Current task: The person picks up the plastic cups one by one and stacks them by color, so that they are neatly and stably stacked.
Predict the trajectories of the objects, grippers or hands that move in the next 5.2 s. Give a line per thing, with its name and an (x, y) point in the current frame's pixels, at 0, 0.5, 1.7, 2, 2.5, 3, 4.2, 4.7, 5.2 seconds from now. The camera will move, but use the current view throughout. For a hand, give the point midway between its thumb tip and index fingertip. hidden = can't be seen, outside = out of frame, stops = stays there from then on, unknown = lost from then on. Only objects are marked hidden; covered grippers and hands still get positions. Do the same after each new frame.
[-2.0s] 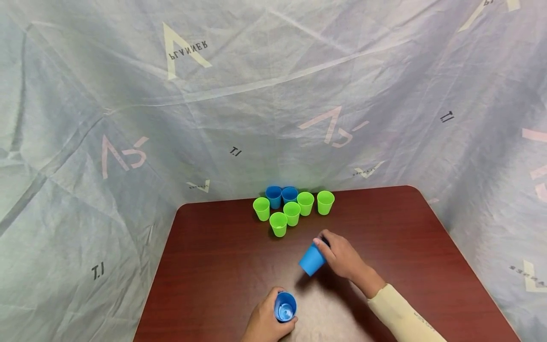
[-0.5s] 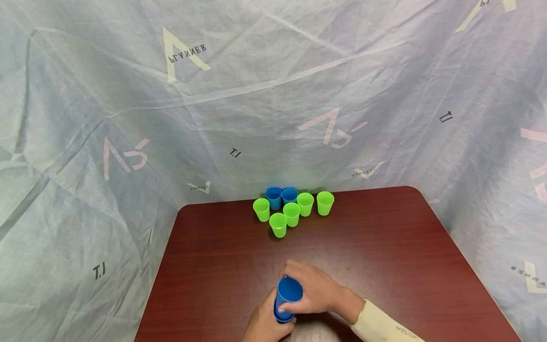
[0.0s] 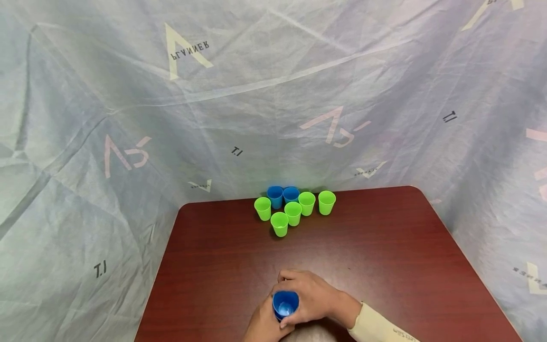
right hand: (277, 315) (279, 320) (277, 300) (280, 286) (285, 264) (289, 238) (288, 205) (286, 199) (285, 197)

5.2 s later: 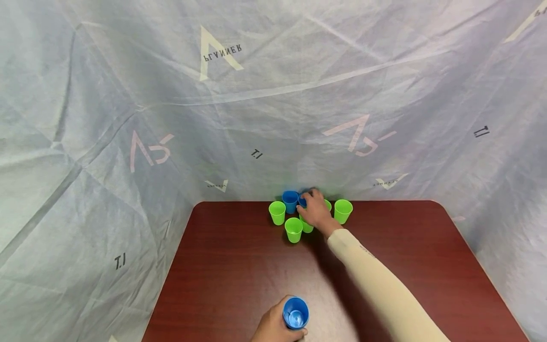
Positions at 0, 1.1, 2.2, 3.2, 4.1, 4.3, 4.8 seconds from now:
blue plastic cup: (304, 199) (303, 198) (315, 188) (312, 203) (310, 218) (311, 222) (318, 241)
right hand: (301, 202) (302, 196) (316, 186) (316, 203) (320, 214) (321, 216) (323, 224)

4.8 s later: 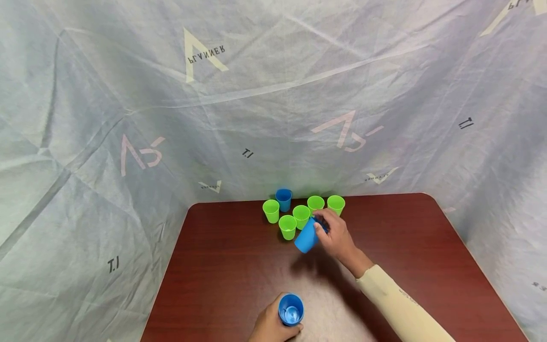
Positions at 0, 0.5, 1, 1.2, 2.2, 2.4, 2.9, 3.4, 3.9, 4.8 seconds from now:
blue plastic cup: (309, 237) (308, 247) (303, 263) (301, 270) (295, 290) (295, 294) (294, 299) (291, 306) (290, 309) (289, 310)
right hand: (314, 220) (310, 231) (303, 247) (301, 252) (291, 276) (289, 284) (285, 298) (283, 310) (281, 313) (277, 312)

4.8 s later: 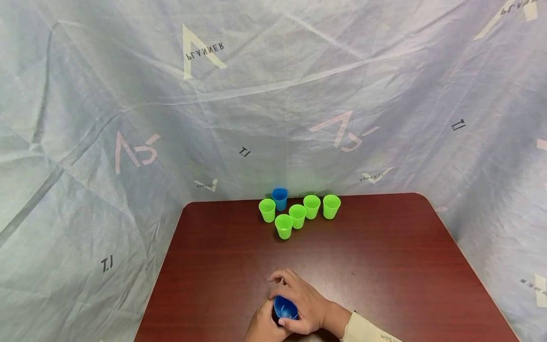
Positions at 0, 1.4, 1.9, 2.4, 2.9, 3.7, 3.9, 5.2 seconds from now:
right hand: (274, 310) (276, 275) (277, 260) (280, 236) (280, 225) (278, 203) (278, 199) (275, 195)

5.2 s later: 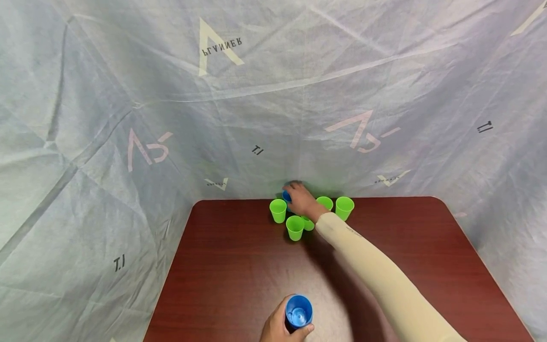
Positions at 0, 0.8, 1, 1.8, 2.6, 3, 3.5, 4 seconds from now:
blue plastic cup: (289, 198) (291, 195) (293, 192) (296, 191) (301, 199) (302, 205) (302, 215) (303, 227)
right hand: (287, 195) (291, 194) (293, 191) (297, 192) (301, 201) (302, 207) (304, 214) (304, 226)

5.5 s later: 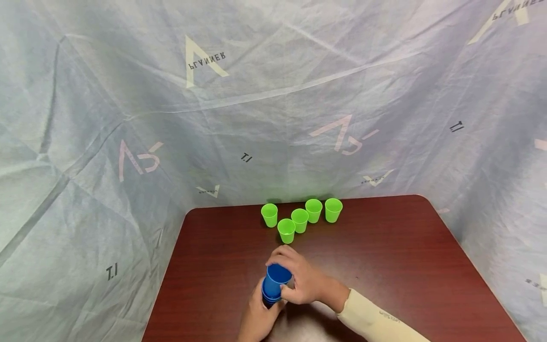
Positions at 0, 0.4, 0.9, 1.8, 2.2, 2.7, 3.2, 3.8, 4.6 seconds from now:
left hand: (280, 287) (275, 285) (272, 286) (285, 315) (293, 312) (299, 310) stops
right hand: (275, 277) (266, 285) (262, 285) (264, 285) (277, 274) (291, 259) (302, 246) (310, 235) (323, 216)

